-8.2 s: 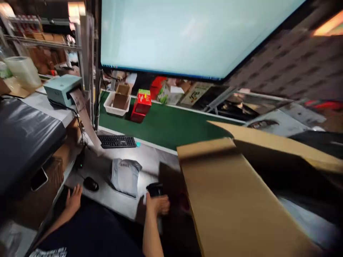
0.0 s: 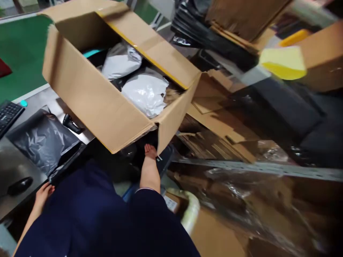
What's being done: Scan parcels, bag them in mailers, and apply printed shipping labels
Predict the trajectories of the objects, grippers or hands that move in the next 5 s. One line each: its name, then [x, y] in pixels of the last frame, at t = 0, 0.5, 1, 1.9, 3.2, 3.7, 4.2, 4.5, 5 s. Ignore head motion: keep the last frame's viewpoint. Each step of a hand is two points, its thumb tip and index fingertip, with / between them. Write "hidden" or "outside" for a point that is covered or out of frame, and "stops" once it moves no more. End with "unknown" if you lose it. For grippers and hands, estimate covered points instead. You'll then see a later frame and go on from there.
black plastic mailer: [44, 141] [39, 143] [51, 142] [63, 152] [49, 148] [50, 146] stops
left hand: [54, 184]/[51, 186] [53, 187]/[52, 187] [47, 175]/[51, 163] [53, 193]/[59, 184] [48, 156]/[41, 148] outside unknown

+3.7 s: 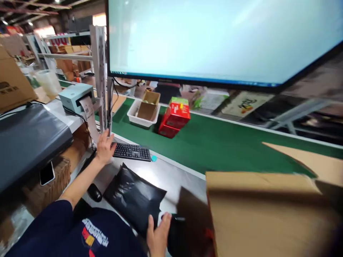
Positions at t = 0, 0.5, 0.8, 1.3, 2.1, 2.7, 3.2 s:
white shipping label: [86, 106] [84, 104] [82, 105] [85, 105] [131, 141] [126, 210] [129, 201]
left hand: [114, 145]/[112, 136] [80, 101]/[83, 101] [79, 99]/[80, 98] [80, 99]/[83, 98] [134, 151]/[129, 153] [118, 202]/[112, 202] [123, 193]/[119, 194]
right hand: [149, 220]/[167, 214] [156, 222]/[156, 212] [159, 232]/[158, 221] [156, 229]/[155, 218] [147, 206]/[143, 198] [138, 216]/[137, 222] [141, 207]/[137, 212]

